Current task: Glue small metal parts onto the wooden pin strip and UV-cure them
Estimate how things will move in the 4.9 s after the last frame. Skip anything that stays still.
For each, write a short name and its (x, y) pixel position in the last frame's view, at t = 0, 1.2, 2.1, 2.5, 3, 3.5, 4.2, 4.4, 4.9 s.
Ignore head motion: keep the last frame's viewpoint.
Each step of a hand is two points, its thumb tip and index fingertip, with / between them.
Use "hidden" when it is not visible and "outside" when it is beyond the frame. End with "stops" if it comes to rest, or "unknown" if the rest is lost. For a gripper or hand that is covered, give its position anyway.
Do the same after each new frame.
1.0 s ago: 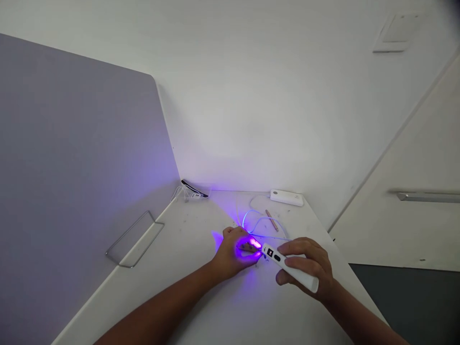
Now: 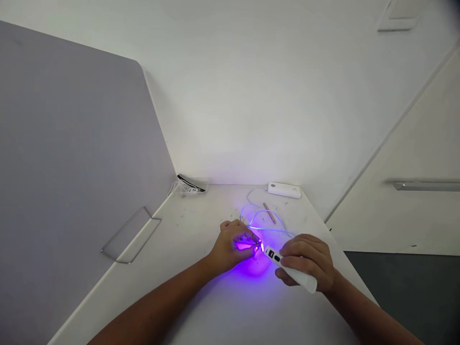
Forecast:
white handheld UV lamp: (290, 268) (285, 272) (288, 256) (288, 271) (289, 270) (290, 268) (287, 265) (282, 270) (281, 265)
small metal peg with tip: (260, 245) (258, 244) (259, 243) (259, 244) (259, 243) (258, 243) (245, 237) (241, 238) (226, 237)
left hand: (257, 249)/(259, 243) (258, 248)/(258, 242) (257, 247)/(257, 242) (259, 246)/(259, 241) (257, 246)/(257, 241) (259, 247)/(258, 243) (243, 240)/(245, 239) (238, 240)/(241, 240) (225, 243)/(226, 239)
right hand: (278, 269)/(284, 266) (272, 270)/(277, 268) (277, 257)/(280, 256) (274, 272)/(279, 272) (278, 268)/(283, 259) (280, 270)/(283, 269) (278, 269)/(281, 265) (273, 272)/(276, 267) (273, 265)/(274, 262)

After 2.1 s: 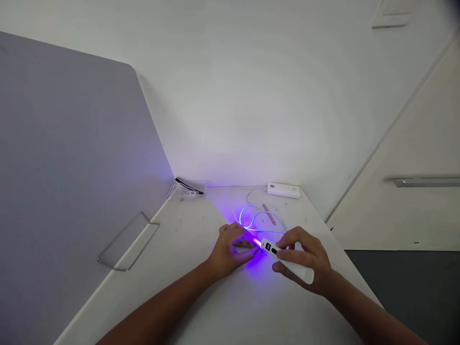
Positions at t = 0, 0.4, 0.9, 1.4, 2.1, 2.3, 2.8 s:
white handheld UV lamp: (287, 261) (288, 276) (289, 275) (289, 273) (286, 270) (281, 275) (280, 270)
small metal peg with tip: (259, 246) (258, 247) (259, 246) (257, 247) (243, 241) (239, 242) (225, 241)
left hand: (257, 250)/(257, 245) (259, 249)/(258, 244) (256, 249)/(256, 245) (258, 251)/(257, 247) (242, 244)/(244, 243) (237, 245)/(240, 244) (224, 247)/(225, 243)
right hand: (276, 261)/(279, 261) (273, 277)/(278, 277) (277, 273)/(282, 264) (280, 275)/(283, 274) (278, 274)/(280, 270) (273, 278)/(275, 273) (272, 270)/(273, 267)

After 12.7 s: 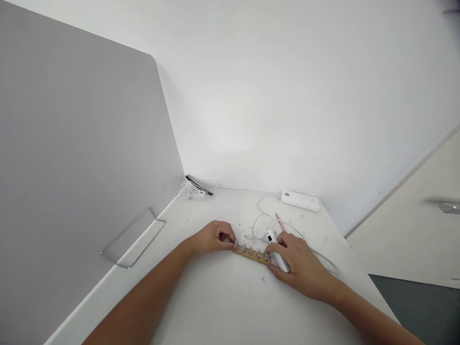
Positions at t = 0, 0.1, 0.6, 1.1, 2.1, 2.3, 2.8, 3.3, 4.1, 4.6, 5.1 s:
left hand: (236, 248)/(235, 246) (235, 249)/(235, 246) (236, 260)/(235, 250) (236, 257)/(236, 250) (232, 258)/(236, 252) (231, 256)/(236, 251) (232, 251)/(237, 248) (236, 260)/(237, 251) (240, 264)/(242, 250) (243, 259)/(244, 253) (245, 253)/(242, 249)

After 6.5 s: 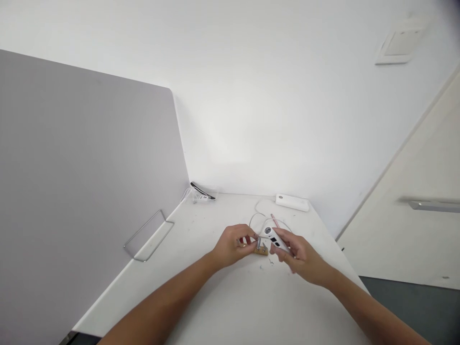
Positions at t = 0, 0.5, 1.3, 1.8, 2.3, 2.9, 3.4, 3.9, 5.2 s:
white handheld UV lamp: (278, 241) (282, 229) (276, 218) (284, 231) (277, 215) (269, 214) (267, 217) (265, 222) (273, 233)
small metal peg with tip: (257, 241) (254, 231) (257, 233) (259, 235) stops
left hand: (255, 244)/(260, 242) (253, 234)/(255, 232) (257, 235)/(255, 235) (261, 237)/(256, 237) (262, 238)/(256, 238) (263, 239)/(258, 238) stops
right hand: (276, 247)/(266, 233) (284, 234)/(278, 227) (268, 221)/(275, 217) (275, 226)/(289, 225) (267, 212)/(272, 214) (266, 212)/(271, 214) (263, 212)/(265, 215) (262, 214)/(267, 220) (265, 223)/(274, 227)

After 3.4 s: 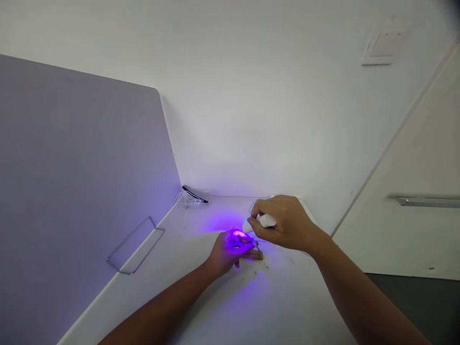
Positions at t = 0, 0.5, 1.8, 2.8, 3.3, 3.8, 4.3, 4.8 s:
white handheld UV lamp: (259, 223) (257, 229) (265, 241) (256, 225) (267, 222) (258, 223) (263, 218) (262, 221)
right hand: (254, 218)/(257, 221) (254, 220)/(260, 226) (257, 230)/(266, 233) (248, 218)/(257, 223) (258, 216)/(268, 220) (251, 217)/(258, 220) (256, 211)/(263, 215) (252, 210)/(262, 218)

